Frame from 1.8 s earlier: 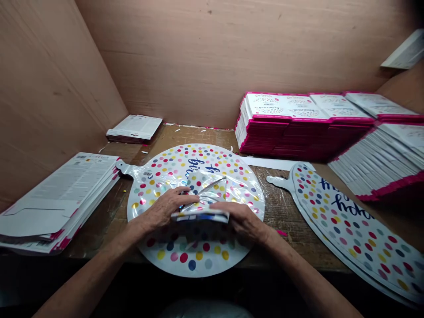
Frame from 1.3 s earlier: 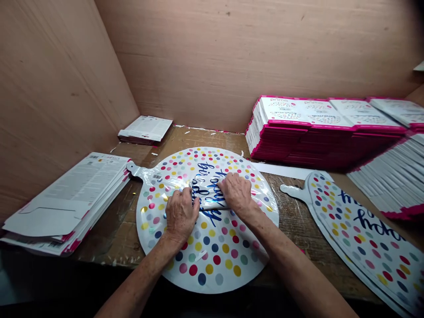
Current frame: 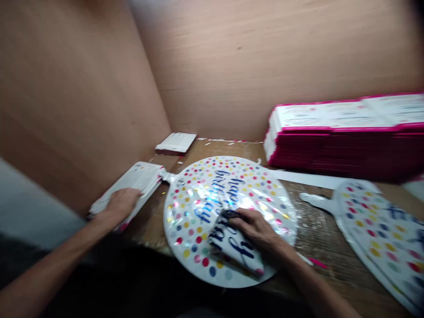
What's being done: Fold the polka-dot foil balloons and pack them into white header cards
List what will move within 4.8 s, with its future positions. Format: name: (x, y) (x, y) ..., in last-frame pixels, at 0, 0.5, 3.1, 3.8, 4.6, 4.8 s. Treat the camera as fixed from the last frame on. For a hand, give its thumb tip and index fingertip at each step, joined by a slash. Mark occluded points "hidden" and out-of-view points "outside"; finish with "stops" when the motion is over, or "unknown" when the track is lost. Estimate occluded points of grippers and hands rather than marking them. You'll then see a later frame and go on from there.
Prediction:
polka-dot foil balloon: (235, 243) (251, 247) (221, 219) (213, 233) hidden hidden
white header card sleeve: (129, 187) (199, 207) (203, 180) (203, 193) (232, 232) (244, 236)
left hand: (136, 196)/(136, 204) (217, 200)/(208, 208) (214, 207)/(206, 205) (180, 199)/(211, 189) (218, 209)/(209, 208) (244, 226)/(246, 214)
right hand: (228, 221)/(229, 228) (250, 223)/(249, 228) (226, 199)/(231, 189) (218, 244)/(210, 224) (244, 273)/(236, 268) (258, 255)/(254, 254)

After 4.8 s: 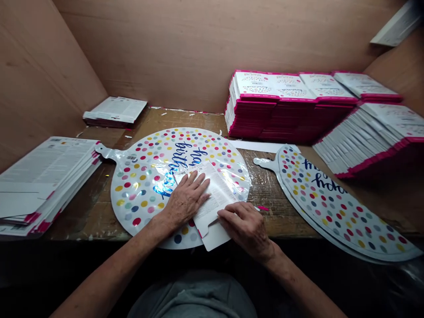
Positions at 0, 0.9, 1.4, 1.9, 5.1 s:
white header card sleeve: (209, 203) (217, 208) (215, 201) (215, 193) (104, 108)
left hand: (209, 194)/(211, 183) (216, 198)/(222, 186) (212, 231)/(211, 221) (205, 212)/(197, 210) (123, 124)/(116, 133)
right hand: (222, 216)/(219, 216) (231, 249)/(243, 245) (230, 238)/(221, 228) (218, 221)/(222, 207) (160, 189)/(159, 197)

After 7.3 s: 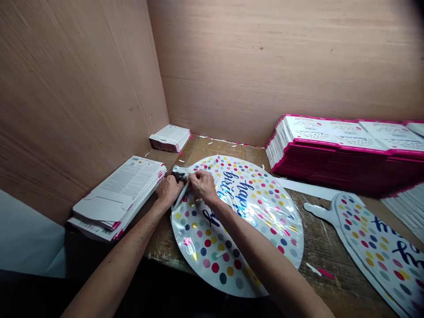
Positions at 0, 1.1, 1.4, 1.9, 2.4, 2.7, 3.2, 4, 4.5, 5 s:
polka-dot foil balloon: (235, 216) (247, 207) (245, 216) (244, 223) (254, 227) (281, 221) (253, 224) (247, 184) (251, 183) (273, 202)
left hand: (179, 181)/(175, 184) (255, 251)/(236, 233) (230, 252)/(215, 232) (221, 271)/(209, 270) (227, 256)/(217, 251) (277, 235)/(252, 230) (233, 222)/(217, 205) (221, 187)/(217, 179) (235, 189)/(229, 178) (254, 218)/(256, 194)
right hand: (192, 176)/(191, 183) (278, 194)/(272, 192) (243, 190)/(240, 183) (232, 187)/(229, 175) (258, 199)/(247, 192) (229, 280)/(224, 254) (303, 233)/(297, 216) (277, 187)/(278, 197) (264, 200)/(254, 193) (264, 230)/(259, 228)

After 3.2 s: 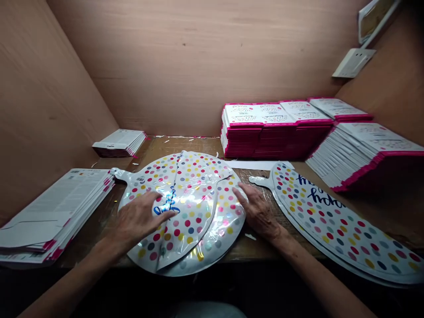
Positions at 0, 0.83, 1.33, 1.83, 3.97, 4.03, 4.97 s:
polka-dot foil balloon: (199, 208) (200, 174) (203, 173) (220, 184) (181, 190) (181, 190) (182, 227)
left hand: (177, 210)/(166, 199) (174, 182)/(171, 176) (189, 181)/(185, 172) (202, 202)/(203, 181) (164, 197)/(160, 192) (163, 198)/(159, 194) (136, 199)/(137, 201)
right hand: (241, 204)/(234, 191) (226, 171)/(230, 180) (215, 185)/(207, 181) (215, 210)/(212, 210) (189, 179)/(197, 184) (190, 179)/(197, 184) (175, 208)/(184, 215)

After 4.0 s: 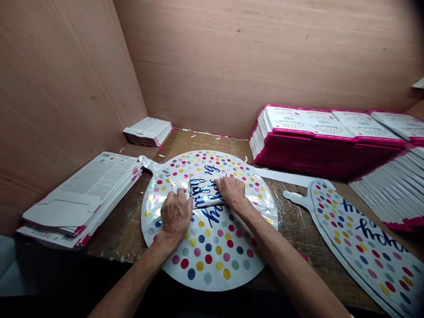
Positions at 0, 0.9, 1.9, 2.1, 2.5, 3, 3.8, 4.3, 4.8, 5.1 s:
polka-dot foil balloon: (207, 192) (212, 236) (241, 236) (253, 244) (205, 245) (209, 234) (223, 221) (217, 238) hidden hidden
white header card sleeve: (86, 187) (86, 187) (86, 187) (182, 211) (175, 195) (175, 185) (198, 182) (196, 179) (209, 196) (233, 219)
left hand: (190, 197)/(185, 192) (169, 197)/(167, 198) (195, 195)/(187, 197) (199, 203)/(186, 207) (183, 223)/(181, 219) (181, 212)/(182, 218) (209, 209)/(197, 203) (196, 199)/(221, 186) (200, 197)/(227, 207) (222, 214)/(216, 210)
right hand: (218, 181)/(223, 187) (206, 213)/(215, 222) (240, 217)/(246, 226) (249, 222)/(255, 232) (201, 223)/(207, 228) (206, 214)/(213, 205) (220, 244)/(226, 214) (216, 238)/(211, 216) (213, 239)/(206, 223) (237, 278)/(227, 266)

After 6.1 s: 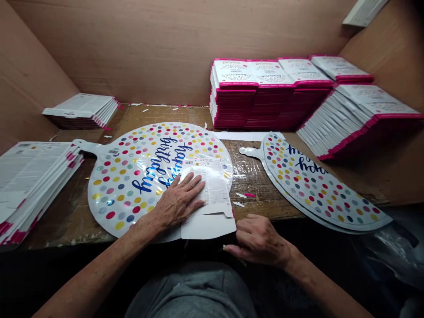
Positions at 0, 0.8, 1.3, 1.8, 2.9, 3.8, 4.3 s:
white header card sleeve: (206, 199) (202, 184) (207, 185) (199, 188) (69, 102) (51, 101) (51, 101)
left hand: (202, 201)/(205, 184) (196, 210)/(192, 214) (198, 206)/(188, 203) (189, 215)/(186, 222) (61, 109)/(67, 114) (99, 194)/(101, 198) (102, 187)/(104, 202)
right hand: (221, 246)/(236, 242) (213, 211)/(213, 209) (208, 229)/(211, 199) (212, 218)/(203, 210) unknown

